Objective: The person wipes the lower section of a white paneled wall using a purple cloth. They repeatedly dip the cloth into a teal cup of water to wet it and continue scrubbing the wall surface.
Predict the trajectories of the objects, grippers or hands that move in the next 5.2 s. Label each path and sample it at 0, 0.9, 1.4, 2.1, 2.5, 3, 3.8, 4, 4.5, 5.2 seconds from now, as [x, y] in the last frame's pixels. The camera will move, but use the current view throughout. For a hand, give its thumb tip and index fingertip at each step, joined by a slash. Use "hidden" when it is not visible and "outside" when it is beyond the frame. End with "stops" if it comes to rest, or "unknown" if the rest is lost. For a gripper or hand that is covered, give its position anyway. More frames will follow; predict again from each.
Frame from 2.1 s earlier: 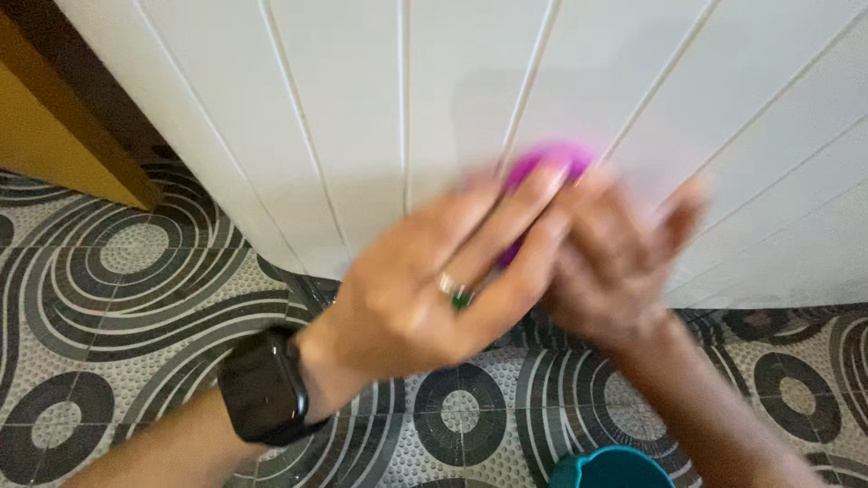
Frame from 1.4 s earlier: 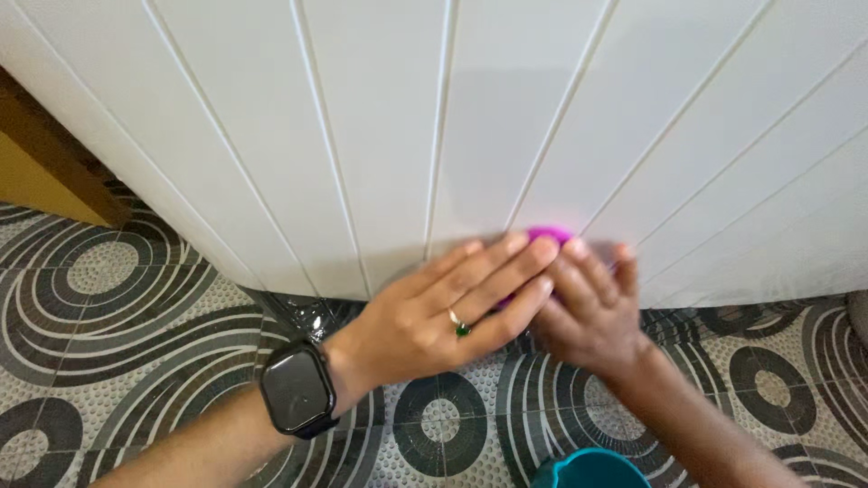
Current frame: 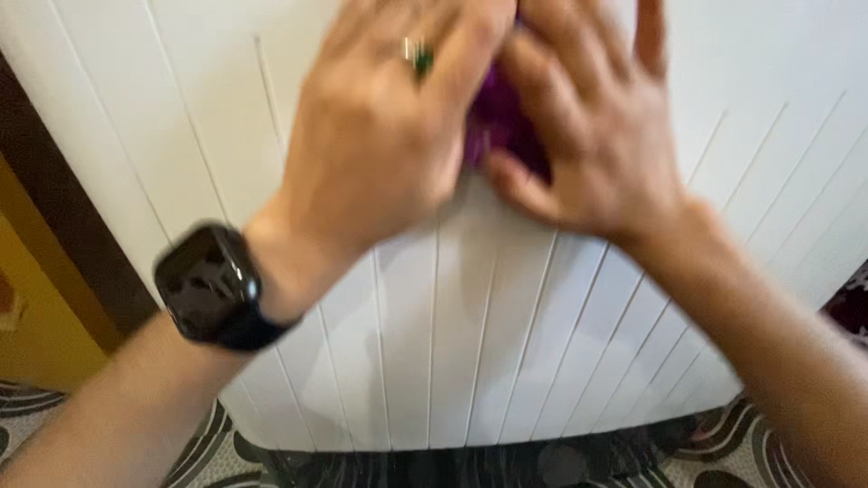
purple cloth: [502, 115] [554, 373] [530, 445] outside outside outside outside outside outside [494, 412]
right hand: [481, 140]/[500, 29] [552, 428]/[528, 410] outside/[495, 481] outside outside outside outside outside outside/[563, 462] [489, 441]/[471, 430]

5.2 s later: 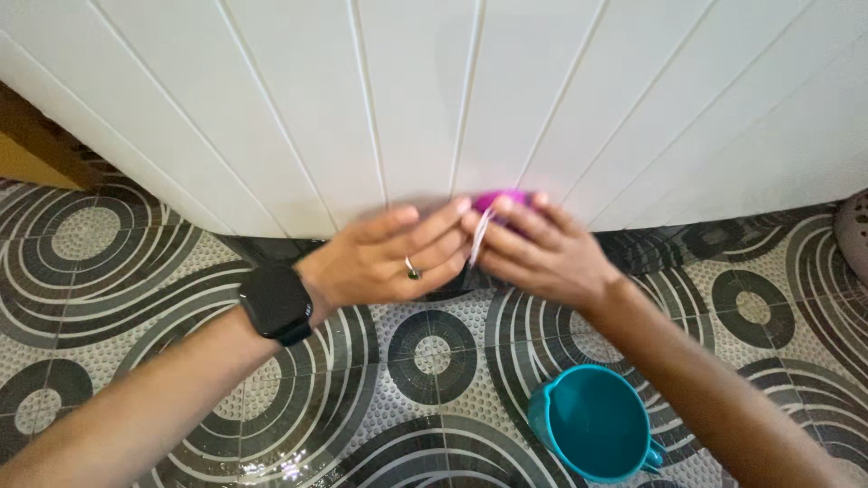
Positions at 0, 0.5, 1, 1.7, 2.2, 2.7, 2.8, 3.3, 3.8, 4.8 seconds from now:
purple cloth: [496, 217] [436, 206] [336, 62] [458, 237] [491, 250] [526, 220] [514, 236] [559, 187] outside [570, 155]
left hand: [450, 239]/[469, 238] [384, 228]/[404, 226] [299, 158]/[268, 39] [393, 277]/[419, 248] [426, 267]/[472, 257] [452, 246]/[498, 229] [451, 263]/[497, 239] [506, 245]/[532, 183] [535, 39]/outside [489, 201]/[540, 146]
right hand: [488, 247]/[468, 235] [423, 253]/[403, 219] [364, 158]/[336, 77] [475, 277]/[426, 259] [498, 279]/[470, 262] [496, 254]/[483, 230] [502, 266]/[483, 246] [510, 231]/[513, 189] [671, 55]/outside [524, 214]/[519, 166]

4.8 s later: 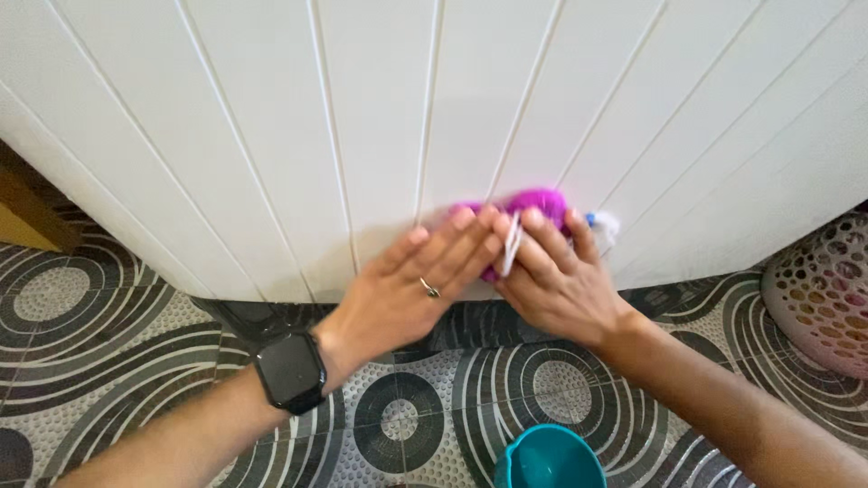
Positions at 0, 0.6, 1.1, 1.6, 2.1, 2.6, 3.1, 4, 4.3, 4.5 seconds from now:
purple cloth: [522, 221] [692, 164] outside [752, 242] [689, 176] [530, 232] [472, 257] [458, 290] [450, 317] [485, 301]
left hand: [457, 260]/[496, 216] [611, 234]/[691, 194] [768, 131]/outside [678, 242]/[719, 224] [608, 224]/[676, 194] [444, 284]/[492, 260] [394, 304]/[439, 279] [388, 319]/[432, 299] [403, 335]/[443, 328] [426, 328]/[468, 318]
right hand: [488, 268]/[481, 229] [638, 200]/[638, 183] [815, 117]/[855, 56] [666, 261]/[749, 244] [625, 224]/[661, 187] [525, 275]/[500, 266] [487, 295]/[456, 291] [483, 330]/[444, 318] [504, 355]/[455, 343] [515, 341]/[480, 332]

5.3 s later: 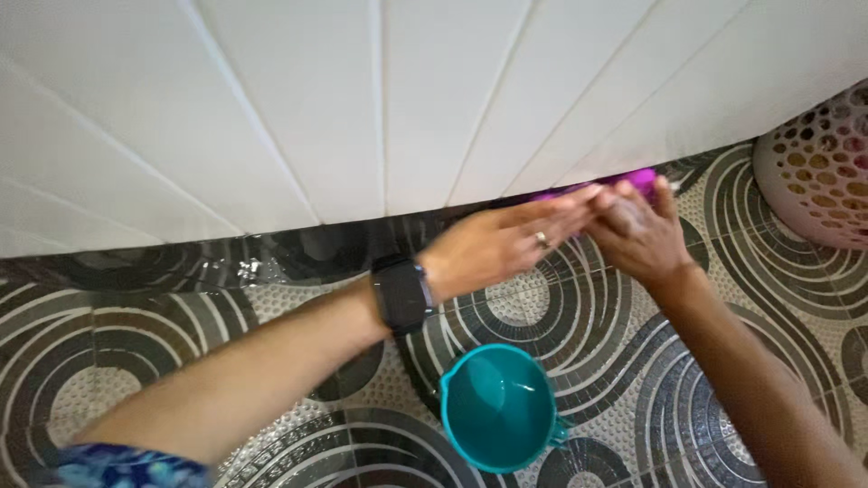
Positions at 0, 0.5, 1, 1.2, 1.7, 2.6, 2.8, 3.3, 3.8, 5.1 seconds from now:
purple cloth: [610, 192] [716, 166] [578, 221] [515, 219] [229, 243] [371, 272] [397, 233] [334, 202] [424, 201] [414, 185]
left hand: [521, 232]/[578, 216] [655, 197]/[693, 169] [523, 253]/[569, 229] [450, 254]/[500, 240] [159, 257]/[208, 271] [313, 291]/[330, 280] [313, 256]/[354, 253] [288, 208]/[319, 121] [394, 209]/[443, 133] [358, 261]/[431, 184]
right hand: [583, 221]/[565, 203] [655, 200]/[674, 172] [569, 256]/[559, 231] [525, 252]/[502, 237] [251, 292]/[154, 289] [410, 300]/[357, 298] [422, 259]/[368, 261] [347, 210]/[359, 129] [406, 205]/[459, 154] [382, 220]/[401, 152]

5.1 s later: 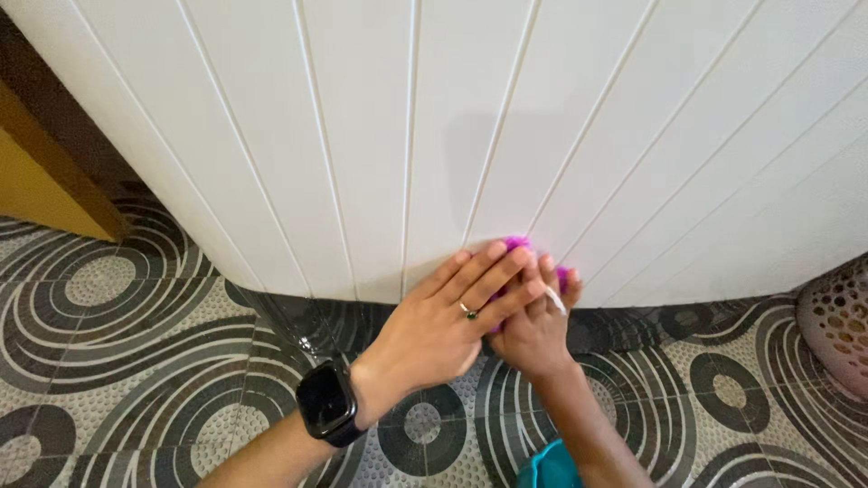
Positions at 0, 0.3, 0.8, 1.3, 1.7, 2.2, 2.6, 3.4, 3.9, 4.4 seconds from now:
purple cloth: [523, 268] [557, 201] [530, 267] [538, 245] [591, 173] [521, 280] [567, 148] [590, 157] [571, 229] [555, 273]
left hand: [483, 313]/[544, 268] [569, 322]/[584, 203] [540, 346]/[553, 264] [547, 319]/[555, 244] [599, 276]/[608, 191] [523, 324]/[539, 278] [603, 222]/[607, 134] [628, 217]/[655, 148] [567, 285]/[598, 237] [555, 320]/[582, 280]
right hand: [489, 290]/[515, 246] [497, 248]/[562, 172] [485, 296]/[522, 245] [496, 257]/[521, 217] [531, 220]/[565, 169] [476, 294]/[499, 265] [524, 200]/[577, 154] [538, 197]/[599, 157] [511, 252]/[550, 214] [526, 283]/[559, 260]

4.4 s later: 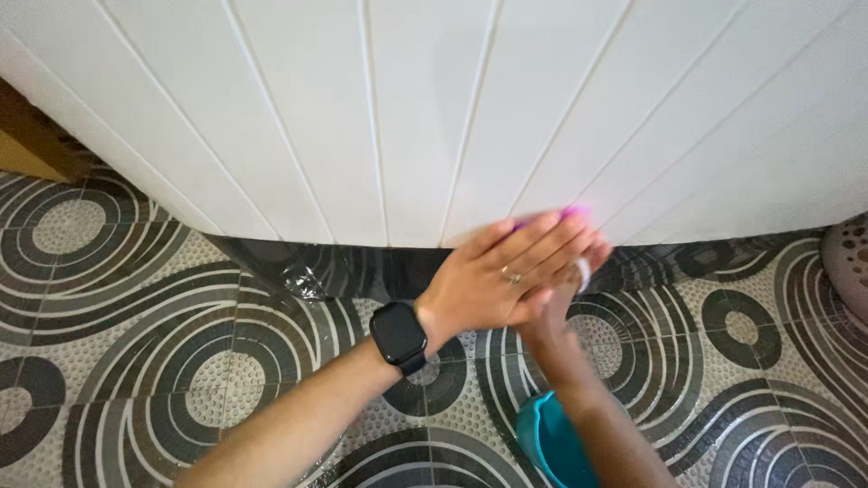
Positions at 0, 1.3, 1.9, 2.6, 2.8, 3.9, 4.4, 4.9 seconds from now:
purple cloth: [559, 230] [381, 166] [492, 56] [526, 53] [526, 150] [499, 191] [510, 210] [499, 11]
left hand: [558, 282]/[591, 236] [380, 256]/[355, 154] [487, 119]/outside [520, 168]/[529, 66] [499, 232]/[516, 163] [469, 254]/[477, 188] [475, 253]/[498, 198] [488, 62]/outside
right hand: [526, 243]/[564, 217] [356, 221]/[361, 168] [453, 90]/outside [484, 142]/[548, 72] [495, 183]/[543, 146] [459, 227]/[490, 179] [476, 233]/[492, 209] [482, 46]/outside

